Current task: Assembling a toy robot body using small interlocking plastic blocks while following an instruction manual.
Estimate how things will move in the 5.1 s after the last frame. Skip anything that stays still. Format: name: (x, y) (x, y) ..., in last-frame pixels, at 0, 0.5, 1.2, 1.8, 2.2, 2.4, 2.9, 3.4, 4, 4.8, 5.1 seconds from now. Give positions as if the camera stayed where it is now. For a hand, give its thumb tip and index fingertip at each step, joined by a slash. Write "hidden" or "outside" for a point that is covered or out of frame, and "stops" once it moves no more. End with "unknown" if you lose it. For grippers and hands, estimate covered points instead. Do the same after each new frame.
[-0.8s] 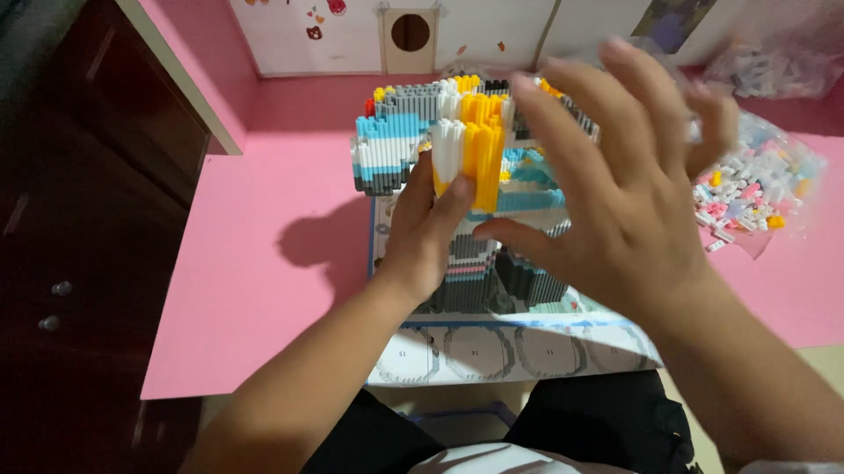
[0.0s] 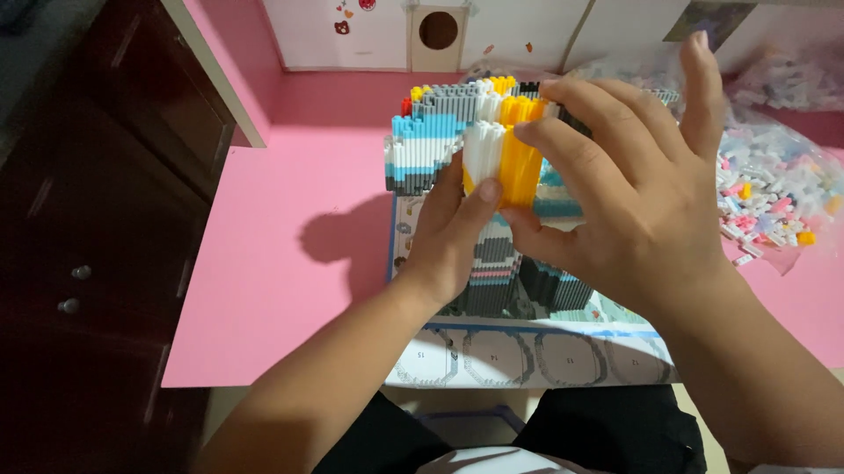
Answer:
interlocking block robot body: (508, 184) (551, 188) (555, 200) (558, 203) (576, 183) (572, 179) (516, 190) (490, 167) (474, 162) (486, 165) (499, 191)
left hand: (493, 176)/(508, 143) (518, 217)/(518, 179) (506, 297)/(494, 219) (498, 291)/(498, 203) (491, 194)/(500, 154) (493, 215)/(460, 110) (460, 252)/(458, 92) (414, 191)/(394, 76) (424, 163)/(394, 71) (437, 146)/(418, 104) (480, 202)/(434, 87)
right hand: (506, 173)/(533, 132) (684, 228)/(800, 137) (615, 305)/(628, 193) (604, 321)/(621, 205) (555, 298)/(627, 216) (513, 282)/(660, 192) (653, 214)/(628, 218) (579, 166)/(554, 93) (557, 164)/(550, 133) (607, 142)/(613, 72) (488, 174)/(456, 69)

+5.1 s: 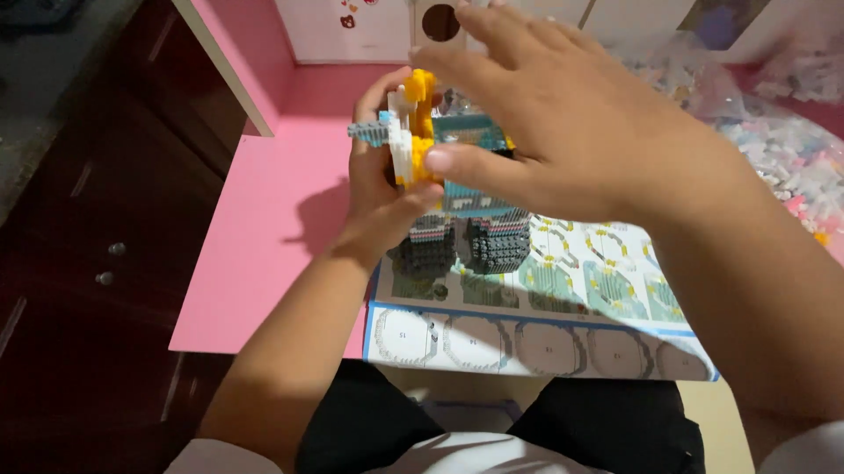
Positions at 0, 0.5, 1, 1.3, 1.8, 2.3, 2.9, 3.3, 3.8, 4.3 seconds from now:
interlocking block robot body: (459, 178) (456, 193) (464, 195) (469, 203) (464, 195) (473, 182) (472, 141) (466, 135) (344, 104) (373, 167)
left hand: (440, 188)/(406, 78) (462, 211)/(409, 82) (462, 215)/(415, 86) (393, 258)/(407, 240) (471, 217)/(500, 240) (468, 215)/(486, 238) (428, 119)/(428, 101) (412, 114)/(409, 78) (310, 88)/(355, 88) (297, 99)/(339, 90)
right hand: (434, 159)/(416, 61) (409, 187)/(406, 72) (403, 198)/(412, 78) (420, 179)/(404, 67) (405, 170)/(413, 110) (404, 141)/(407, 55) (672, 46)/(584, 55) (566, 207)/(571, 218) (578, 140)/(574, 132) (551, 158)/(546, 147)

